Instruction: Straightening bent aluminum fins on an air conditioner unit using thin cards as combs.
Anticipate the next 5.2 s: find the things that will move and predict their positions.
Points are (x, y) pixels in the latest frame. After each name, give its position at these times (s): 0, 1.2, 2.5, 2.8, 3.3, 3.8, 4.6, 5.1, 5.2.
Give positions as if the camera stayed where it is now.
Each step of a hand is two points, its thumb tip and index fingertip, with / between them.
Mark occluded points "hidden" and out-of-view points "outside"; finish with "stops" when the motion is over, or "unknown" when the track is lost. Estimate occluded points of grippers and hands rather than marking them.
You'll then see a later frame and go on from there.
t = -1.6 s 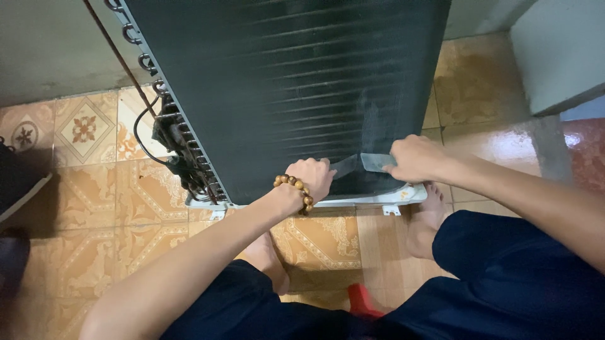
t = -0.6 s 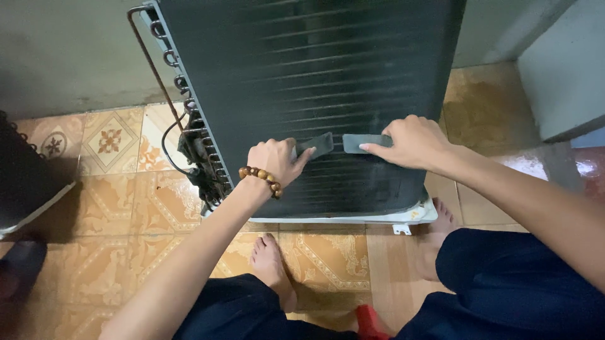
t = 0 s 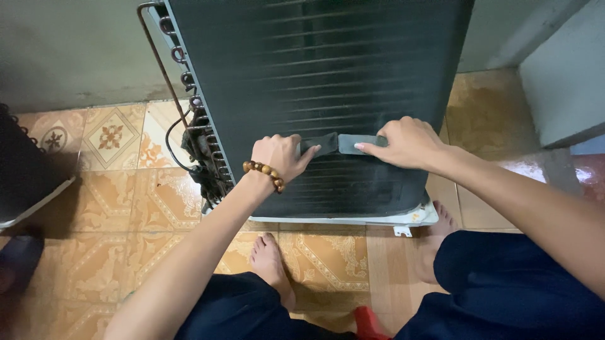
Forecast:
thin gray card with white and blue label: (312, 147) (313, 146) (312, 143) (306, 143) (302, 143) (300, 144) (340, 162) (323, 158) (318, 156)
plain gray thin card: (370, 144) (368, 142) (369, 140) (373, 140) (381, 139) (385, 138) (356, 140) stops
left hand: (315, 150)/(293, 152) (314, 150)/(295, 152) (313, 146)/(293, 147) (308, 145)/(289, 149) (306, 147)/(284, 152) (302, 146)/(282, 150) (342, 172)/(321, 164) (333, 169)/(312, 158) (332, 166)/(307, 158)
right hand: (361, 142)/(394, 157) (361, 139)/(392, 153) (360, 138)/(392, 155) (367, 136)/(398, 153) (374, 136)/(404, 153) (378, 136)/(410, 152) (354, 169)/(377, 163) (352, 161)/(377, 168) (353, 162)/(373, 167)

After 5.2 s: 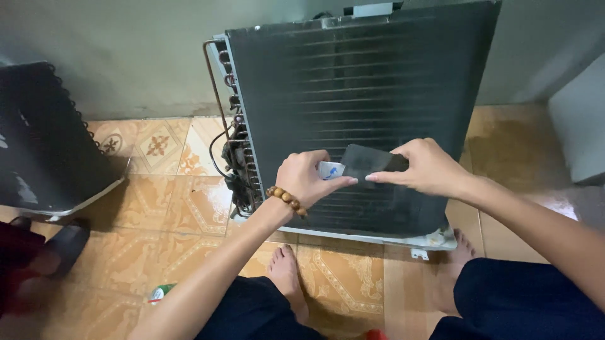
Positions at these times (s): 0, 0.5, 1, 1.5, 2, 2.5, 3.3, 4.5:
thin gray card with white and blue label: (340, 172) (358, 198) (320, 218) (292, 189) (301, 172) (303, 181) (310, 159) (315, 150)
plain gray thin card: (374, 161) (422, 158) (406, 136) (412, 184) (449, 167) (412, 152) (390, 185) (390, 183)
left hand: (352, 181)/(330, 174) (381, 198)/(338, 199) (345, 201)/(337, 221) (303, 176)/(309, 175) (316, 162)/(312, 160) (311, 169)/(312, 167) (320, 154)/(315, 143) (324, 148)/(320, 132)
right hand: (371, 179)/(389, 185) (411, 195)/(427, 200) (372, 179)/(383, 182) (402, 192)/(411, 207) (446, 157)/(428, 168) (400, 154)/(397, 150) (387, 185)/(381, 198) (390, 184)/(384, 194)

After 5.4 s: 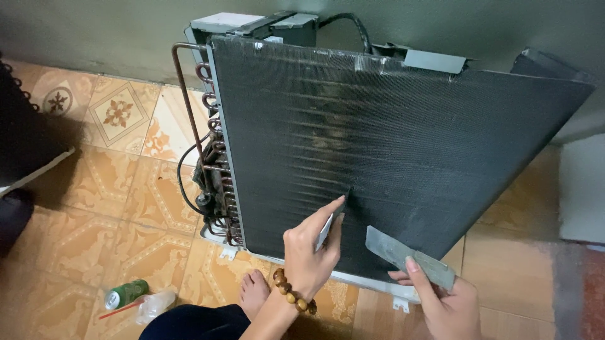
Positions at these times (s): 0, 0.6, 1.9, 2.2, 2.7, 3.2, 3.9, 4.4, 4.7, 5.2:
thin gray card with white and blue label: (333, 219) (333, 223) (343, 248) (343, 248) (342, 245) (318, 215) (327, 214) stops
plain gray thin card: (410, 258) (418, 249) (412, 251) (415, 250) (417, 246) (423, 231) (393, 218) (388, 217) stops
left hand: (339, 218)/(344, 199) (341, 221)/(344, 201) (357, 243)/(363, 223) (357, 242)/(363, 222) (357, 237)/(361, 219) (330, 215)/(329, 199) (336, 212)/(336, 196) stops
right hand: (410, 263)/(399, 268) (416, 256)/(403, 262) (410, 249)/(399, 258) (413, 247)/(403, 258) (437, 247)/(420, 260) (430, 247)/(423, 251) (402, 237)/(391, 246) (394, 234)/(384, 243) (393, 233)/(385, 253) (392, 234)/(384, 250)

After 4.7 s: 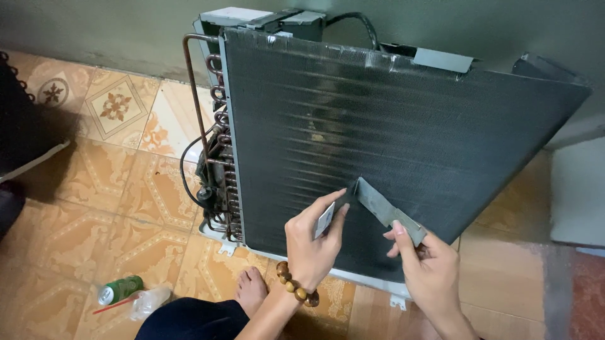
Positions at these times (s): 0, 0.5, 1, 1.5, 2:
thin gray card with white and blue label: (336, 208) (336, 209) (342, 212) (346, 212) (344, 217)
plain gray thin card: (390, 212) (390, 211) (387, 214) (384, 216) (375, 217)
right hand: (396, 228)/(388, 247) (396, 229)/(387, 245) (393, 232)/(389, 226) (386, 234)/(381, 237) (366, 221)/(363, 208)

